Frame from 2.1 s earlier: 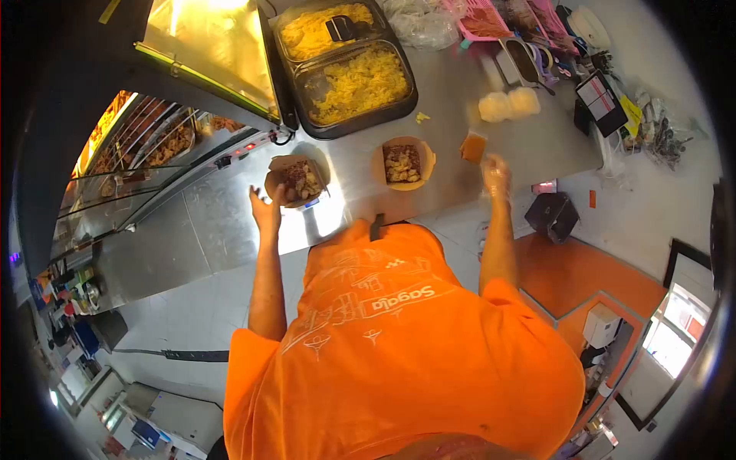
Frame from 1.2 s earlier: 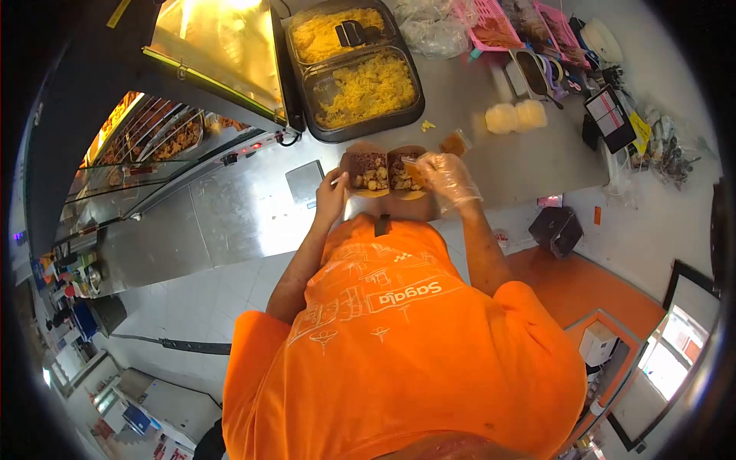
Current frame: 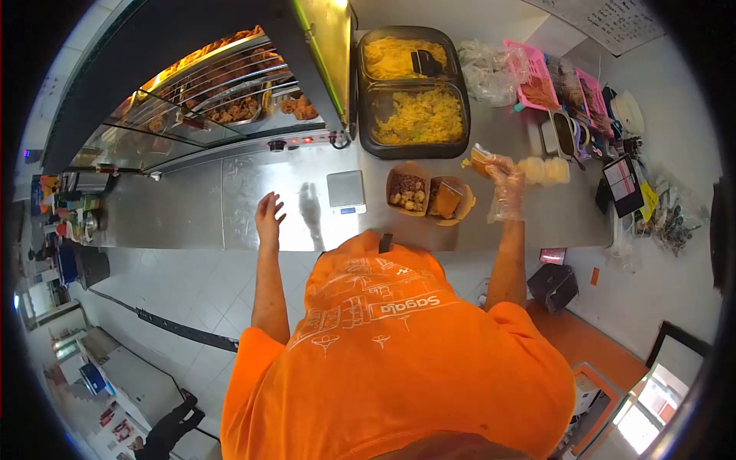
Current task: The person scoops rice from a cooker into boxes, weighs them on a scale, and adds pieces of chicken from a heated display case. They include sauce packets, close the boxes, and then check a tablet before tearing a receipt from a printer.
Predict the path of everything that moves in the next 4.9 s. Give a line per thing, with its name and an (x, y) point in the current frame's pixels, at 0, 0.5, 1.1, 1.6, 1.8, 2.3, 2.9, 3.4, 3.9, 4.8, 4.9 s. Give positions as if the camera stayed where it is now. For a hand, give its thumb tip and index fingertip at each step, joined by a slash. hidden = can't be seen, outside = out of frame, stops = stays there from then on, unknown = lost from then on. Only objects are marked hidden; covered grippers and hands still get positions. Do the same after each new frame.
orange sauce packet: (482, 161) (401, 203) (409, 196) stops
sliding glass door of the display case: (161, 132) (157, 132) (222, 122) (236, 109) stops
left hand: (273, 197)/(274, 193) (201, 146)/(190, 140) (274, 133)/(254, 106) (353, 216)/(335, 166) (407, 373)/(439, 360) (484, 326)/(499, 303) (596, 211)/(608, 190) (604, 189)/(616, 172) (604, 194)/(610, 169) (513, 82)/(511, 78) (515, 68)/(513, 66)
right hand: (484, 169)/(485, 161) (394, 205)/(394, 200) (356, 215)/(360, 215) (420, 316)/(437, 308) (464, 350)/(484, 351) (513, 367)/(521, 365) (564, 358)/(563, 357) (549, 352)/(549, 352) (565, 331)/(568, 330) (558, 308)/(558, 305) (546, 316)/(546, 314)

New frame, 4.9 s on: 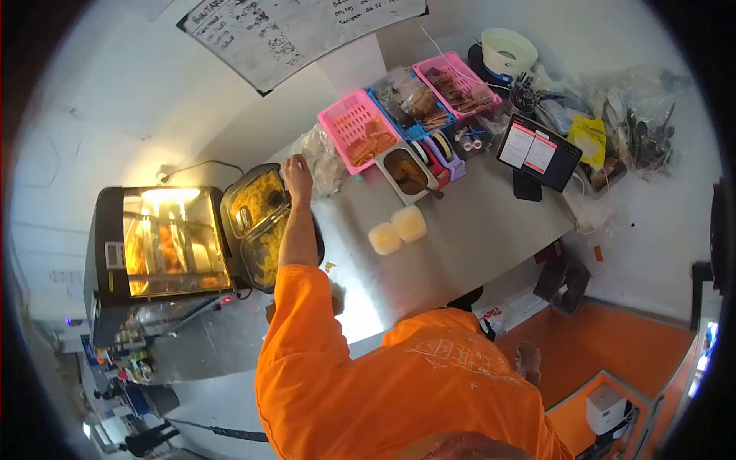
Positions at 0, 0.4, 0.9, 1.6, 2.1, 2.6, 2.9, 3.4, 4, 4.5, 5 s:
clear packet of green sauce: hidden hidden hidden (293, 224) (332, 342) (280, 316) (290, 314) stops
clear packet of green sauce: hidden hidden hidden (304, 212) (340, 319) (315, 305) (319, 310) stops
left hand: (303, 160)/(302, 158) (321, 172)/(316, 165) (315, 174)/(312, 171) (284, 230)/(285, 218) (314, 354)/(313, 347) (268, 322)/(264, 319) (272, 315)/(271, 312) (267, 333)/(269, 326) (275, 328)/(265, 317) (267, 309)/(272, 303) (259, 184)/(277, 174)
right hand: (517, 350)/(517, 348) (499, 374)/(501, 369) (511, 353)/(511, 350) (492, 296)/(492, 292) (325, 332)/(324, 330) (293, 315)/(293, 311) (305, 319)/(303, 314) (271, 331)/(270, 323) (285, 215)/(298, 197) (259, 275)/(263, 267) (294, 272)/(295, 256)

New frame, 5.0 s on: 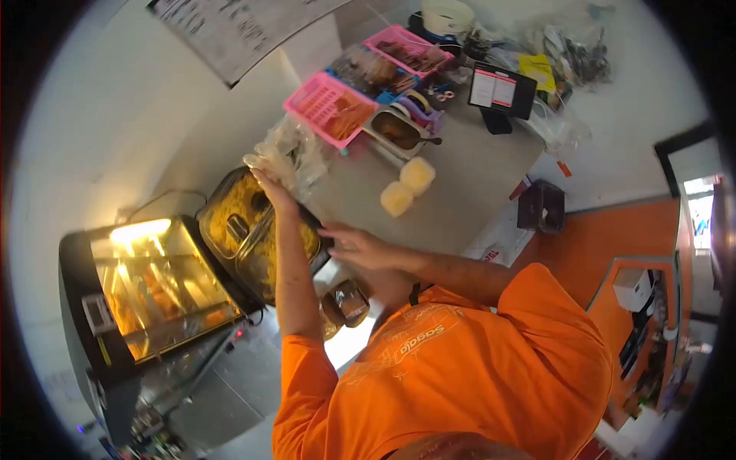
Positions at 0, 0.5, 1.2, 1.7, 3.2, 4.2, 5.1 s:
brown paper food box: (350, 301) (350, 301) (350, 301) (349, 302) (365, 297) (378, 284) (374, 284)
left hand: (257, 172)/(270, 161) (313, 167)/(300, 167) (332, 315)/(317, 321) (352, 314)/(344, 318) (357, 310)/(357, 313) (373, 300)/(362, 293) (378, 300)/(352, 274)
right hand: (334, 250)/(326, 235) (466, 138)/(468, 126) (490, 96)/(492, 81) (492, 109)/(490, 91) (500, 110)/(499, 93) (453, 205)/(452, 194) (385, 287)/(373, 265)

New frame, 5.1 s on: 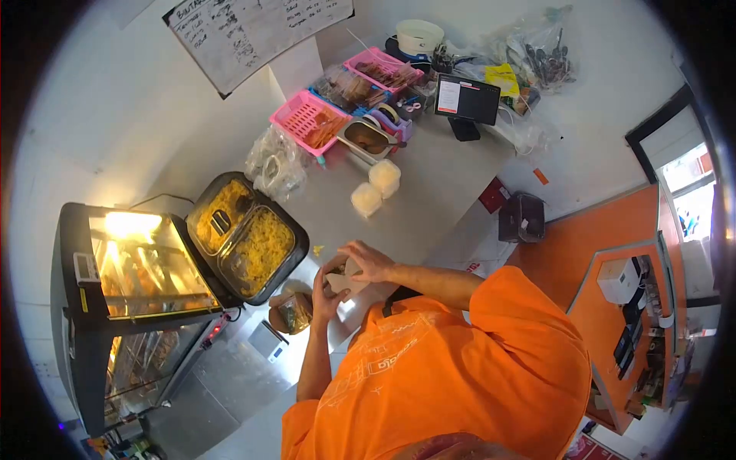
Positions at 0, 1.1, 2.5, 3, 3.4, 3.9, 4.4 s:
brown paper food box: (344, 276) (366, 280) (366, 280) (359, 261) stops
left hand: (348, 292)/(324, 267) (359, 283)/(358, 278) (362, 291)/(354, 278) (297, 331)/(282, 331) (295, 326)/(282, 319) (305, 340)/(293, 327) (294, 323)/(269, 308)
right hand: (353, 277)/(341, 255) (370, 277)/(370, 269) (365, 269)/(363, 267) (361, 282)/(350, 253) (316, 328)/(297, 319) (315, 334)/(308, 330) (298, 313)/(288, 293)

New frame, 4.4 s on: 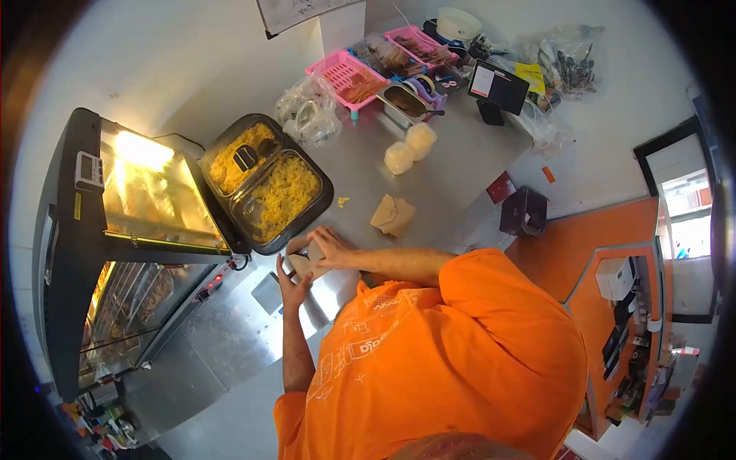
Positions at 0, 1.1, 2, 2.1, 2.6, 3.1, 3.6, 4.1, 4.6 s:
brown paper food box: (306, 259) (342, 254) (344, 267) (344, 267) (345, 268) (344, 266) (348, 265) (344, 266) (386, 210)
left hand: (311, 273)/(284, 255) (343, 266)/(337, 255) (336, 269)/(323, 262) (337, 269)/(324, 261) (336, 271)/(321, 260) (336, 272)/(316, 252) (339, 274)/(320, 258) (329, 270)/(308, 259) (385, 218)/(378, 222)
right hand: (317, 262)/(310, 239) (341, 251)/(334, 238) (347, 266)/(346, 259) (346, 266)/(347, 259) (346, 267)/(347, 261) (345, 269)/(344, 265) (337, 260)/(340, 257) (357, 284)/(339, 260) (395, 229)/(390, 200)

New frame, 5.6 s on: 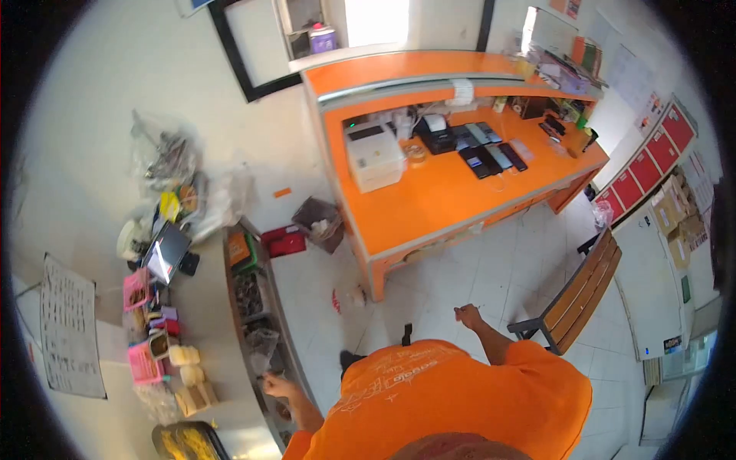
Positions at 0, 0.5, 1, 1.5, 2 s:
left hand: (262, 372)/(265, 376) (341, 208)/(337, 207) (455, 108)/(448, 100) (460, 78)/(454, 72) (484, 96)/(472, 78)
right hand: (451, 311)/(455, 312) (468, 139)/(475, 132) (469, 114)/(467, 113) (476, 106)/(470, 106) (468, 99)/(464, 102)

